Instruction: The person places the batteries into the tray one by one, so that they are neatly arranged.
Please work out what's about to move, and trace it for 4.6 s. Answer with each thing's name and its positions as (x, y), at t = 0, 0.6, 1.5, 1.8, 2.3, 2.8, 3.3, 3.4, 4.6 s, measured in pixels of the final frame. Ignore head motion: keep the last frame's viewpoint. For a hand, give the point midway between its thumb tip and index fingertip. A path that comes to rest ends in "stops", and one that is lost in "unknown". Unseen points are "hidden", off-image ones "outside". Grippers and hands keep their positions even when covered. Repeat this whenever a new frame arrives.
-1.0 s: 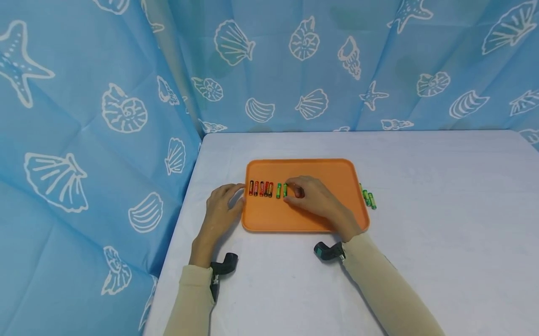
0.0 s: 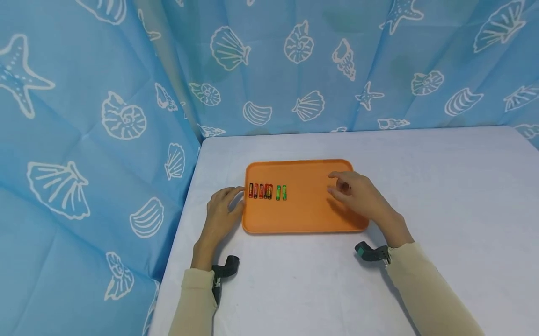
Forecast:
green battery: (370, 200) (370, 200) (375, 197) (376, 197) (375, 196) (367, 184) (346, 187) (339, 188) (305, 192)
right hand: (330, 184) (365, 188) (371, 198) (372, 198) (374, 197) (367, 186) (346, 188) (340, 190) (307, 196)

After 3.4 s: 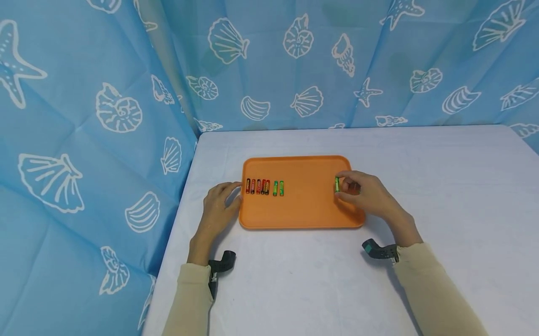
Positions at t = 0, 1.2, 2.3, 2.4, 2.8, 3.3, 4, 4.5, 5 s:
green battery: (337, 185) (303, 189) (287, 187) stops
right hand: (338, 187) (305, 192) (289, 190) (289, 190) (290, 189) (311, 182) (347, 180) (362, 185) (361, 193)

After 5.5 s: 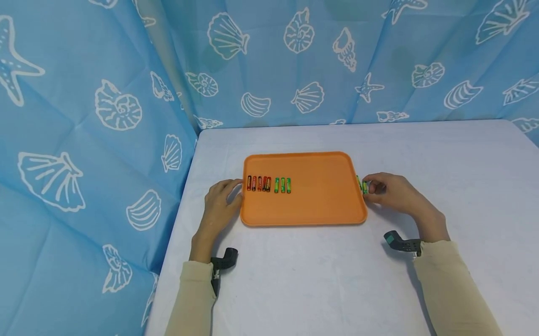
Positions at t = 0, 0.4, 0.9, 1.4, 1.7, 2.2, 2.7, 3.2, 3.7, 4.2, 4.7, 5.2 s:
green battery: (365, 188) (365, 181) (351, 182) (338, 186) (333, 186) (324, 187) (311, 185) (301, 185) (297, 185) (296, 185) (292, 184) (291, 185)
right hand: (364, 189) (364, 184) (351, 183) (339, 187) (334, 187) (325, 188) (312, 187) (303, 187) (298, 188) (297, 188) (294, 187) (304, 179)

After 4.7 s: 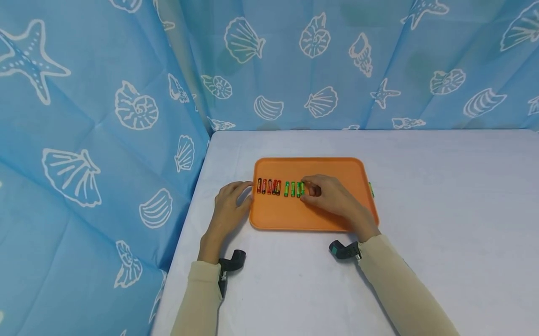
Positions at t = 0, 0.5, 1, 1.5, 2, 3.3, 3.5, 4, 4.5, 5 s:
green battery: (371, 189) (371, 189) (371, 189) (371, 189) (373, 188) (361, 179) (350, 181) (333, 188) (320, 193) (312, 191)
right hand: (304, 191) (315, 184) (363, 175) (374, 183) (374, 187) (361, 180) (352, 183) (335, 189) (321, 195) (313, 194)

